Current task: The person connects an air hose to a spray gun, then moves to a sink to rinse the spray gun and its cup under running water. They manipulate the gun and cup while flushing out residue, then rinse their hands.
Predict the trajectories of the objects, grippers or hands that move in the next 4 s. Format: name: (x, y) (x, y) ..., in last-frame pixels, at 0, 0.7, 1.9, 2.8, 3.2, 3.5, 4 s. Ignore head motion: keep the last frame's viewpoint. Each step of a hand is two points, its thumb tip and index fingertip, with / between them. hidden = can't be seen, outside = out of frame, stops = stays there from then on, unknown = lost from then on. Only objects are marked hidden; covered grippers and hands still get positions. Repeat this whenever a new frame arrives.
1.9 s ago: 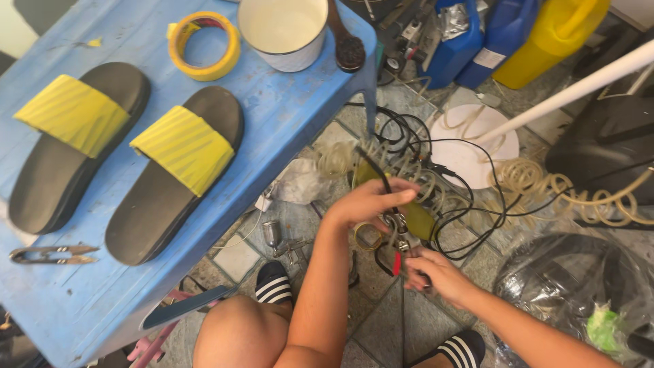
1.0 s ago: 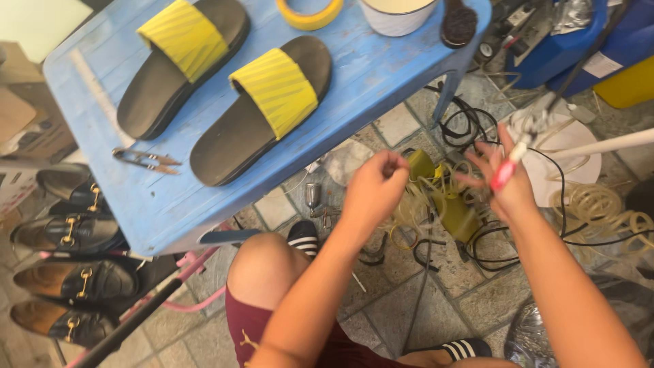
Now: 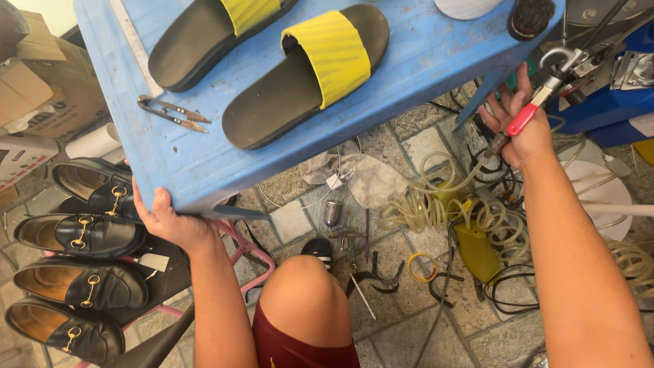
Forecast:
blue plastic table: (296, 66) (346, 18) stops
air blow gun with red trigger: (547, 90) (539, 91) (497, 216) (500, 218) (542, 264) (509, 264) (481, 277)
coiled translucent air hose: (434, 213) (430, 206) (505, 289) (513, 292) (489, 326) (454, 267) (441, 266)
left hand: (160, 195)/(138, 171) (161, 161)/(134, 158) (507, 206)/(503, 221) (511, 203)/(508, 218) (572, 282)/(561, 268) (461, 173)/(468, 168) (381, 126)/(387, 132)
right hand: (523, 88)/(524, 65) (515, 101)/(502, 98) outside outside (512, 297)/(486, 288) (493, 289)/(487, 301) (482, 306)/(489, 317)

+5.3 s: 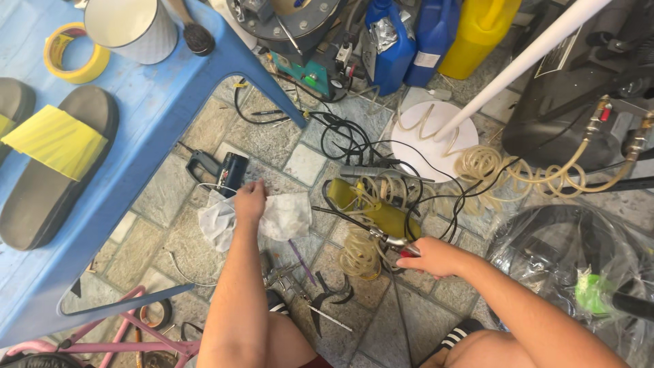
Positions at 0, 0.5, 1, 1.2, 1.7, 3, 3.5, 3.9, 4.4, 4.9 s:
air blow gun with red trigger: (393, 241) (384, 241) (383, 242) (373, 240) (359, 226) (362, 245) (359, 245) (353, 236) (292, 193) (288, 187)
coiled translucent air hose: (361, 254) (359, 256) (360, 258) (365, 265) (365, 259) (360, 267) (352, 269) (352, 261) (352, 254) (345, 255)
left hand: (261, 180)/(265, 193) (281, 183)/(279, 196) (374, 223)/(367, 212) (383, 257)/(372, 235) (377, 243)/(362, 226) (386, 266)/(367, 247) (383, 262)/(365, 241) (376, 252)/(354, 235) (318, 195)/(310, 184) (290, 239)/(289, 236)
right hand: (398, 265)/(416, 268) (399, 268)/(421, 270) (399, 266)/(402, 265) (400, 258)/(393, 260) (387, 243)/(388, 246) (396, 260)/(400, 269) (392, 254)/(392, 259) (396, 247)/(398, 258) (410, 238)/(401, 235) (423, 234)/(410, 233)

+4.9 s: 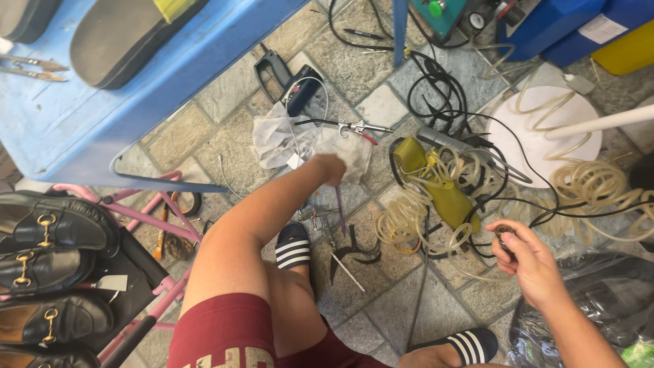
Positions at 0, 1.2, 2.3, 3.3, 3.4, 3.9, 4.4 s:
metal spray gun with cup: (317, 220) (404, 165) (414, 199) (420, 210) (420, 203) (452, 219) (467, 219)
coiled translucent air hose: (401, 223) (421, 226) (424, 237) (419, 242) (420, 239) (404, 256) (415, 230)
round metal cup lid: hidden (353, 134) (370, 165) (377, 172) (377, 163) (453, 171) (480, 167)
left hand: (335, 182)/(335, 178) (428, 179)/(406, 163) (432, 216)/(424, 195) (438, 231)/(426, 206) (435, 231)/(424, 206) (455, 266)/(471, 241) (444, 147)/(450, 130)
right hand: (506, 236)/(488, 229) (488, 230)/(489, 215) (472, 253)/(478, 243) (468, 261)/(470, 267) (468, 258)/(461, 268) (435, 264)/(438, 251) (449, 244)/(447, 254)

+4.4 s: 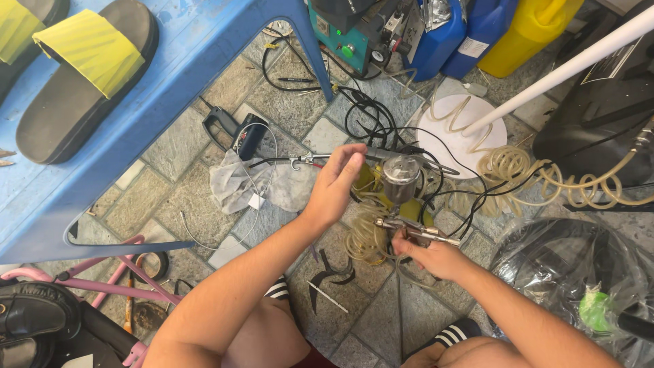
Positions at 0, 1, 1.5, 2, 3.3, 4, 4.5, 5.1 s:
metal spray gun with cup: (407, 217) (459, 189) (448, 196) (430, 198) (391, 267) hidden hidden hidden
coiled translucent air hose: (368, 237) (379, 251) (366, 233) (364, 226) (355, 258) hidden hidden hidden
round metal cup lid: (402, 170) (499, 140) (485, 146) (450, 147) (398, 199) hidden hidden hidden
left hand: (361, 158)/(366, 144) (398, 237)/(411, 223) (425, 253)/(418, 240) (425, 264)/(411, 256) (330, 318)/(340, 295) unknown
right hand: (398, 242)/(401, 252) (460, 192)/(435, 204) (450, 201)/(430, 214) (428, 208)/(420, 227) (366, 290)/(362, 281) unknown

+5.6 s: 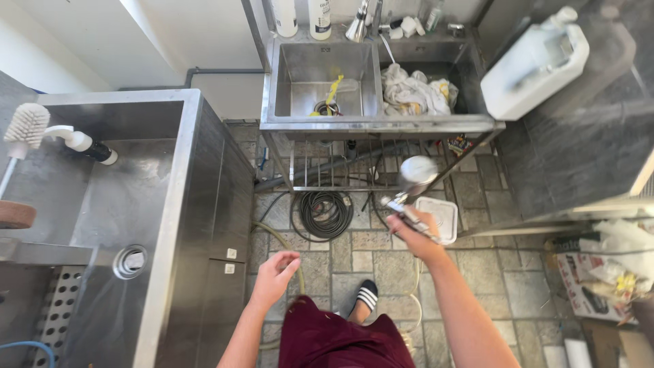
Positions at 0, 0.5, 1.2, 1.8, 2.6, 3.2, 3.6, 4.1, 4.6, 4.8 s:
metal spray gun with cup: (409, 206) (353, 155) (368, 105) (374, 99) (349, 96) (350, 92) (348, 88) (339, 89) (339, 93) (335, 94)
coiled translucent air hose: (411, 327) (395, 222) hidden hidden hidden hidden hidden hidden hidden hidden
round metal cup lid: (419, 170) (338, 127) (316, 52) hidden hidden (269, 94) stops
left hand: (296, 261)/(297, 255) (349, 127)/(342, 111) (327, 40)/(318, 47) (387, 26)/(383, 27) (356, 37)/(358, 37) (271, 86)/(265, 84) (271, 97)/(260, 86) (271, 89)/(262, 75) (291, 84)/(294, 83) (300, 82)/(308, 87)
right hand: (389, 218)/(391, 217) (348, 174)/(355, 176) (358, 113)/(359, 113) (368, 106)/(370, 109) (340, 98)/(342, 103) (339, 96)/(340, 101) (337, 94)/(340, 101) (326, 94)/(330, 98) (328, 97)/(331, 102) (325, 99)/(328, 104)

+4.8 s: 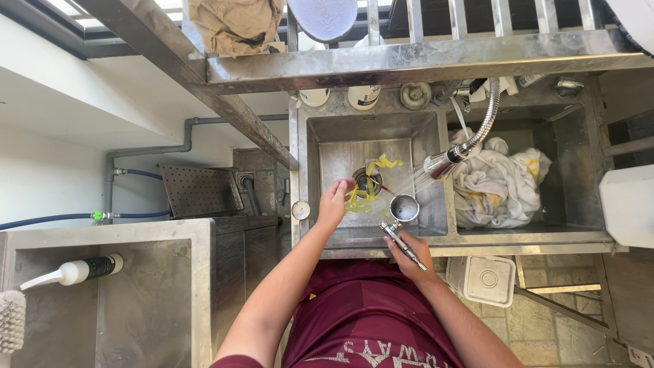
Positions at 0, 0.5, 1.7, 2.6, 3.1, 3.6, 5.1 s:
metal spray gun with cup: (400, 231) (405, 230) (391, 209) (389, 207) (390, 214) (410, 208) (487, 234)
left hand: (343, 182)/(353, 182) (351, 173)/(367, 177) (323, 147)/(377, 144) (312, 147)/(373, 143) (304, 152)/(340, 148) (352, 162)/(360, 171) (386, 188)/(405, 189)
right hand: (387, 240)/(390, 244) (391, 239)/(390, 236) (378, 223)/(380, 226) (376, 222)/(378, 223) (381, 238)/(385, 241) (400, 229)/(406, 231) (466, 230)/(464, 230)

